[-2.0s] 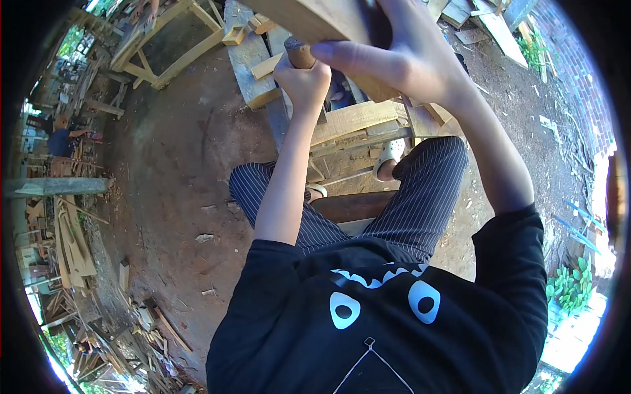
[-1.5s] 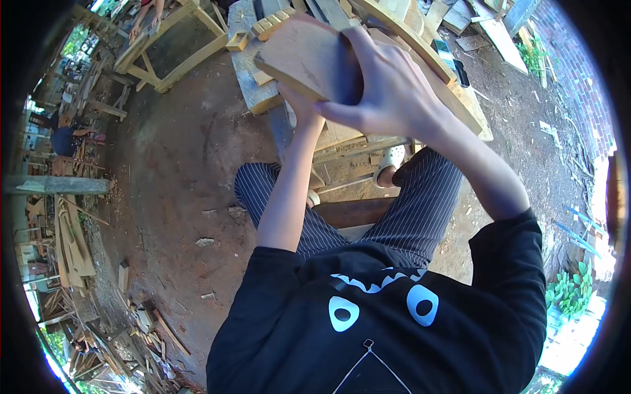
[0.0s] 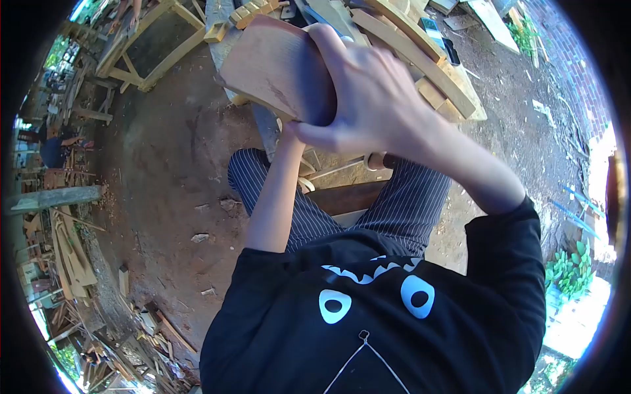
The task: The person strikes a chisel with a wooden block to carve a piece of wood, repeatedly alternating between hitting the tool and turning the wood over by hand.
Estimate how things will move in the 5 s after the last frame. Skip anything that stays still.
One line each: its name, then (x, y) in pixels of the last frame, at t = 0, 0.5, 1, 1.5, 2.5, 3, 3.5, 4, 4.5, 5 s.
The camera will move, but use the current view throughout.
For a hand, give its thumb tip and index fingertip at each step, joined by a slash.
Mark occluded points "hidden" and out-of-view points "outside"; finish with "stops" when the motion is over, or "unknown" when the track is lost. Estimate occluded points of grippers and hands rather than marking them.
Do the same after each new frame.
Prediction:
chisel with wooden handle: hidden (320, 176) (323, 167) (326, 171) (331, 171) (327, 169) (327, 170) (286, 131) (288, 127) (321, 161)
thick wooden mallet block: (281, 74) (409, 54) (454, 105) (430, 136) (407, 157) (405, 162) (403, 171) (328, 194) (328, 192) (332, 189)
left hand: (312, 56)/(311, 63) (330, 142)/(332, 157) (329, 131)/(327, 146) (332, 136)/(328, 149) (335, 136)/(331, 149) (331, 134)/(328, 148) (333, 135)/(328, 149) (329, 135)/(324, 151) (333, 134)/(323, 148) (332, 131)/(324, 146)
right hand: (307, 121)/(315, 33) (408, 82)/(420, 42) (443, 167)/(444, 95) (415, 186)/(429, 116) (388, 216)/(410, 131) (383, 221)/(406, 138) (377, 234)/(401, 144) (335, 222)/(345, 156) (333, 225)/(348, 149) (333, 226)/(358, 141)

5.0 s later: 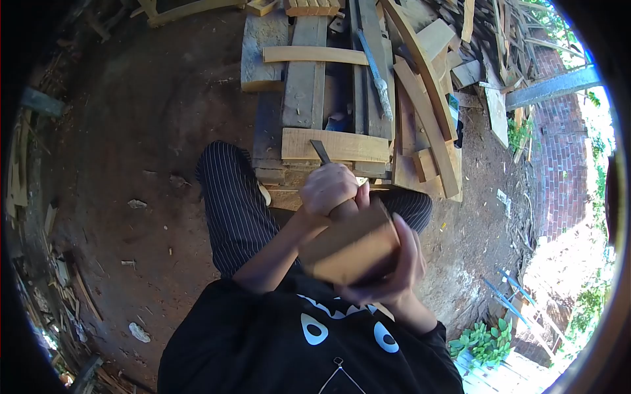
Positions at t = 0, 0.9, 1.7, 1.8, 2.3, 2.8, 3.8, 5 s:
chisel with wooden handle: (341, 209) (343, 218) (347, 217) (330, 193) (340, 52) (357, 51) (352, 64) (359, 66)
thick wooden mallet block: (351, 246) (377, 315) (375, 294) (408, 283) (477, 180) (499, 105) (390, 58) (437, 76)
left hand: (364, 184)/(351, 196) (364, 186)/(355, 197) (369, 184)/(355, 196) (359, 154)/(349, 167) (359, 54)/(351, 66) (377, 54)/(364, 65) (379, 58)/(368, 71) (385, 72)/(370, 73)
right hand: (332, 277)/(399, 215) (345, 280)/(397, 246) (343, 304)/(405, 251) (364, 297)/(419, 255) (470, 211)/(485, 144) (523, 94)/(500, 10) (402, 82)/(422, 28) (458, 79)/(462, 16)

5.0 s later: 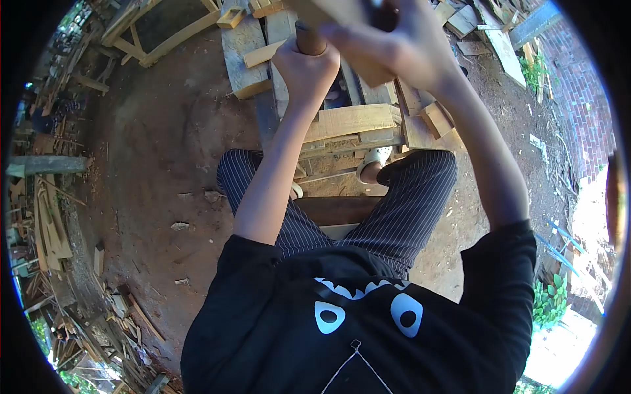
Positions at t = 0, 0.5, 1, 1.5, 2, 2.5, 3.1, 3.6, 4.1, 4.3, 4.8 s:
chisel with wooden handle: (311, 42) (315, 116) (299, 32) (301, 36) (302, 39) (308, 41) (315, 44) (327, 45) (304, 42) (271, 33) (299, 36)
thick wooden mallet block: (340, 18) (316, 30) (376, 22) (373, 24) (372, 27) (328, 16) outside (356, 10) (337, 9) (367, 7) (372, 11)
left hand: (337, 38)/(325, 45) (339, 41)/(325, 45) (314, 25)/(310, 44) (316, 28)/(313, 48) (320, 30)/(316, 49) (333, 36)/(323, 40) (341, 46)/(326, 48) (343, 50)/(334, 50) (321, 36)/(317, 50) (290, 26)/(289, 41) (315, 28)/(310, 46)
right hand: (322, 9)/outside (333, 54)/outside (373, 25)/outside (375, 36)/outside (370, 39)/outside (342, 47)/outside (352, 31)/outside (345, 54)/outside (349, 55)/outside (355, 31)/outside (372, 28)/outside

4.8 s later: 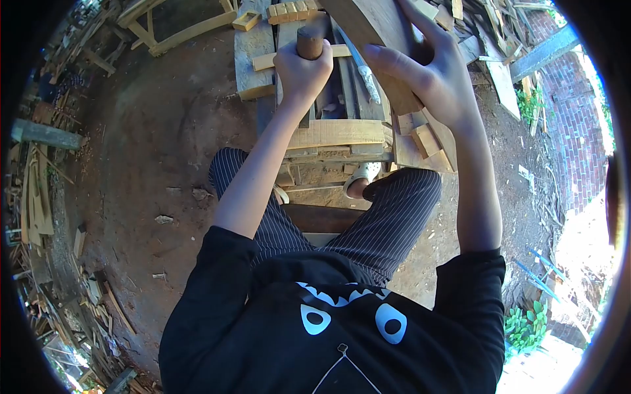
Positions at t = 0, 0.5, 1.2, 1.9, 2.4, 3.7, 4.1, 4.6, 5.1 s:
chisel with wooden handle: (310, 46) (314, 52) (310, 51) (319, 56) hidden (315, 68) (311, 76) (306, 86) (302, 184)
thick wooden mallet block: (377, 33) (375, 35) (366, 38) (345, 33) (329, 52) (326, 41) (319, 43) (367, 51) (436, 116)
left hand: (325, 42)/(318, 57) (331, 48)/(323, 62) (328, 46)/(322, 60) (345, 50)/(338, 49) (350, 57)/(339, 61) (336, 63)/(328, 67) (338, 59)/(329, 64) (330, 76)/(325, 80) (324, 152)/(319, 162)
right hand: (374, 46)/outside (375, 52)/(400, 5) (370, 55)/(399, 11) (342, 67)/outside (341, 74)/(364, 0) (325, 67)/outside (332, 79)/outside (359, 75)/(402, 3) (431, 145)/(456, 89)

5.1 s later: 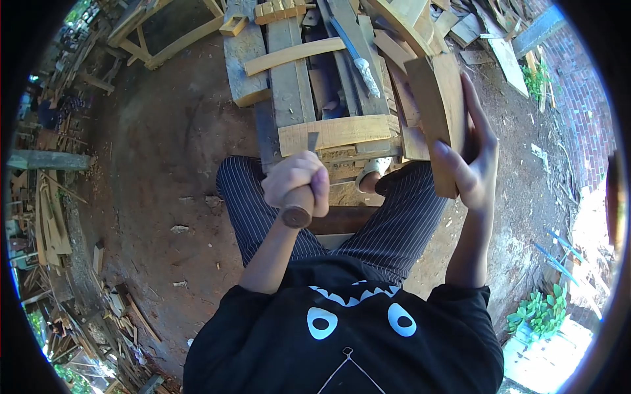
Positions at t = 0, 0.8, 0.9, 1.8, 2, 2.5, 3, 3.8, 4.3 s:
chisel with wooden handle: (299, 202) (315, 202) (315, 200) (324, 202) (319, 200) (318, 201) (320, 189) (317, 186) (297, 144)
thick wooden mallet block: (441, 113) (424, 138) (424, 140) (409, 170) (411, 169) (408, 174) (413, 215) (317, 227) (316, 227)
left hand: (319, 165)/(315, 176) (338, 168)/(327, 179) (339, 166)/(328, 178) (341, 165)/(334, 177) (336, 164)/(331, 174) (339, 164)/(329, 178) (333, 153)/(328, 169) (334, 158)/(324, 171) (336, 166)/(324, 180)
right hand: (436, 149)/(461, 78) (417, 168)/(445, 102) (417, 168)/(444, 103) (398, 211)/(433, 128) (400, 213)/(436, 130) (398, 220)/(430, 134) (371, 283)/(451, 186) (335, 241)/(353, 210) (321, 263)/(344, 199)

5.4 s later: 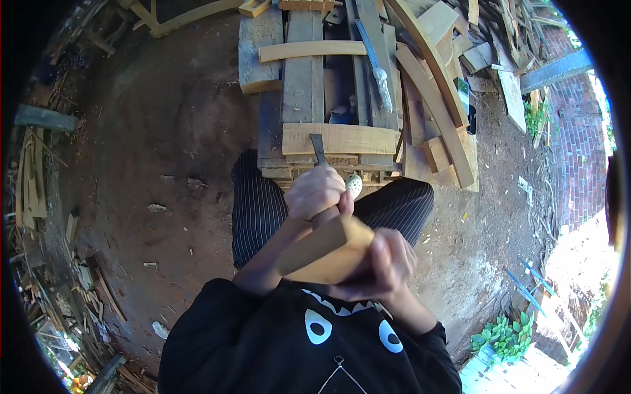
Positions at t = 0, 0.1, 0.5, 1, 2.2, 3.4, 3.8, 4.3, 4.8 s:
chisel with wooden handle: (325, 216) (330, 223) (328, 210) (323, 154) (332, 181) (319, 167) (325, 226) (327, 216) (326, 221)
thick wooden mallet block: (327, 252) (372, 327) (331, 248) (324, 242) (374, 286) (325, 259) (323, 274) (324, 265) (345, 325)
left hand: (349, 187)/(339, 201) (352, 189)/(342, 203) (349, 181)/(342, 195) (354, 177)/(343, 192) (333, 151)/(336, 143) (348, 192)/(341, 207) (351, 199)/(339, 212) (352, 189)/(340, 206) (346, 184)/(339, 198)
right hand: (330, 280)/(366, 234) (358, 320)/(383, 270) (325, 279)/(375, 230) (328, 276)/(361, 220) (341, 233)/(444, 256) (314, 277)/(360, 243) (313, 294)/(363, 260) (314, 284)/(368, 246) (316, 291)/(369, 258)

